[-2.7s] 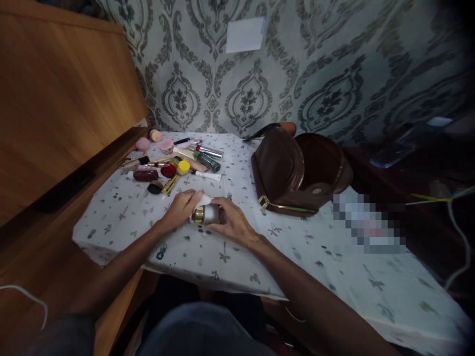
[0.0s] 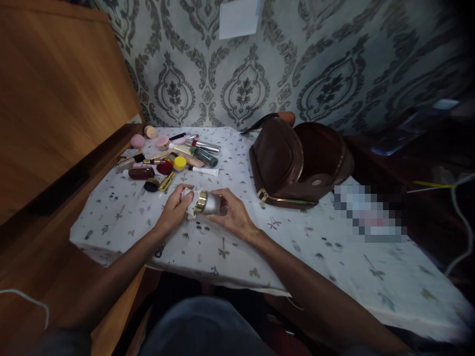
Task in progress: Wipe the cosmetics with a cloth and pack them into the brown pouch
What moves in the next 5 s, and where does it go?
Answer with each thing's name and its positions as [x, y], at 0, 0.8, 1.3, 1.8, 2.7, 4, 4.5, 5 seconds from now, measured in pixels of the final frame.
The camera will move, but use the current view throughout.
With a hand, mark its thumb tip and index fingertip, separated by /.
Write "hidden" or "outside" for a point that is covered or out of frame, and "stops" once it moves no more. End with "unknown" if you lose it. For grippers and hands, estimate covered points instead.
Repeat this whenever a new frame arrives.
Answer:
frosted jar with gold lid: [208, 203] [204, 208] [207, 204] [212, 200] [215, 199] [214, 210] [211, 207] [208, 202]
white wiping cloth: [191, 203] [190, 201] [191, 196] [193, 206] [206, 202] [213, 194] [204, 198] [194, 203]
left hand: [193, 195]/[195, 191] [188, 198]/[198, 194] [201, 194]/[202, 193] [204, 199]/[198, 208] [210, 203]/[205, 205] [215, 195]/[219, 187] unknown
right hand: [206, 215]/[210, 195] [202, 224]/[202, 198] [204, 219]/[206, 195] [207, 212]/[209, 188] [206, 214]/[212, 193] [202, 226]/[211, 211] [204, 222]/[205, 196] [216, 204]/[212, 191]

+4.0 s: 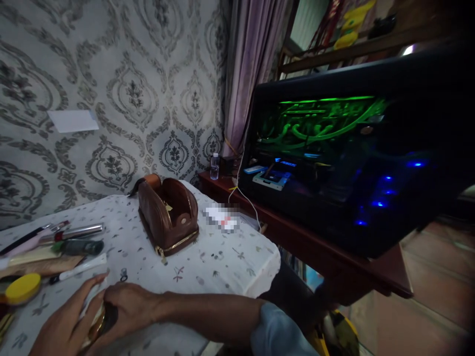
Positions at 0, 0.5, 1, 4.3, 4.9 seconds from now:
frosted jar with gold lid: [102, 319] [89, 324] [77, 324] hidden hidden
white wiping cloth: [95, 297] [78, 317] [55, 344] [91, 327] [91, 327]
right hand: outside/[99, 325] outside/[73, 315] [78, 324]/[79, 302] [166, 210]/[167, 206] [188, 250]/[177, 229]

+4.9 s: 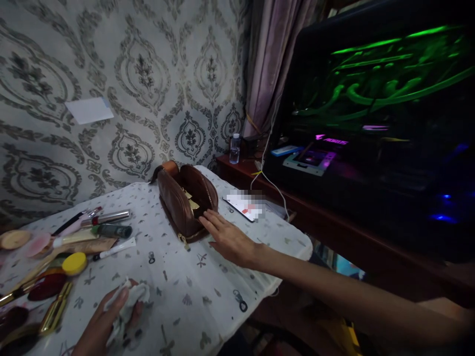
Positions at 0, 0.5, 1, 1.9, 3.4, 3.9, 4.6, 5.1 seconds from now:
white wiping cloth: [129, 303] [128, 305] [128, 305] outside hidden [103, 295] [97, 293] [85, 308]
round clear pink compact: [39, 244] [39, 244] [39, 244] [39, 244] [105, 267] [129, 273] [128, 279] [127, 270]
left hand: [133, 284]/[131, 282] [130, 283]/[135, 284] [132, 285]/[140, 288] outside unknown
right hand: [210, 240]/[198, 219] [206, 240]/[196, 217] [206, 242]/[198, 217] [134, 274]/[128, 272] [96, 307]/[101, 253] [118, 301]/[115, 263] [114, 307]/[109, 269] [111, 303]/[117, 256]

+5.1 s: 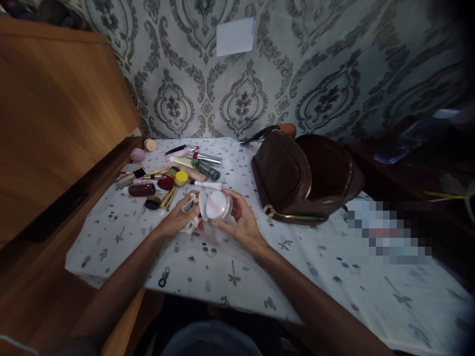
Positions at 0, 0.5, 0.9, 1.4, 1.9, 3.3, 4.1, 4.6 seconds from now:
white wiping cloth: [194, 213] [193, 215] [200, 211] [202, 214] [202, 214] [195, 202] [198, 208] [222, 207]
round clear pink compact: [217, 206] [216, 208] [213, 214] [215, 212] [216, 213] [222, 202] [211, 209] [220, 217]
left hand: [203, 206]/[206, 197] [202, 214]/[209, 196] [211, 224]/[212, 199] [212, 230]/[213, 195] [212, 226]/[214, 200] [186, 191]/[193, 185] [202, 198]/[207, 208] [213, 214]/[221, 203]
right hand: [212, 222]/[221, 192] [211, 225]/[218, 193] [212, 226]/[211, 196] [209, 231]/[213, 195] [209, 229]/[214, 197] [224, 208]/[221, 197] [209, 221]/[212, 198] [213, 219]/[216, 220]

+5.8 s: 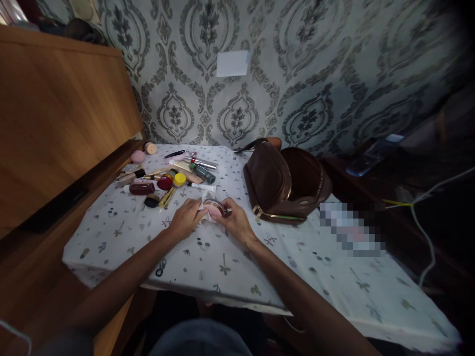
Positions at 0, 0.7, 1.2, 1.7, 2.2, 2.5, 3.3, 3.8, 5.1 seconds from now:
white wiping cloth: [204, 205] [213, 211] [210, 210] [213, 211] [209, 213] [214, 209] [229, 202] [232, 199] [220, 232]
round clear pink compact: [214, 210] [223, 214] [222, 215] [222, 214] [222, 213] [225, 213] [223, 215] [222, 213] [230, 206]
left hand: [206, 210]/[206, 203] [209, 216]/[218, 200] [210, 216]/[214, 206] [213, 221]/[217, 204] [208, 213]/[216, 199] [216, 218]/[218, 199] [229, 210]/[229, 192] [228, 198]/[232, 198] [220, 218]/[223, 225]
right hand: [212, 215]/[217, 210] [216, 217]/[219, 211] [220, 215]/[223, 208] [218, 219]/[219, 209] [221, 216]/[224, 209] [225, 214]/[227, 204] [225, 209]/[219, 219] [226, 213]/[218, 210] [222, 214]/[234, 197]

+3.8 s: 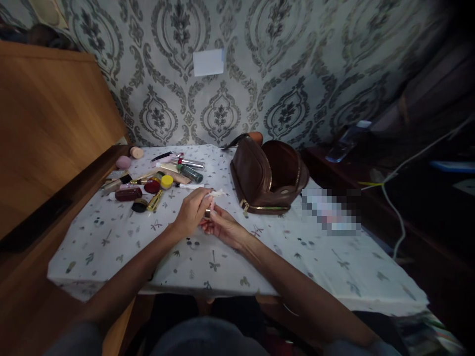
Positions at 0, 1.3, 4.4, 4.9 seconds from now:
white wiping cloth: [215, 196] [207, 229] [202, 204] [202, 203]
round clear pink compact: [209, 211] [216, 203] hidden [268, 158]
left hand: [210, 196]/[217, 194] [206, 215]/[210, 222] [201, 196]/[202, 193] unknown
right hand: [209, 210]/[204, 208] [208, 212]/[219, 193] [263, 160]/[258, 158] [259, 172]/[251, 169]

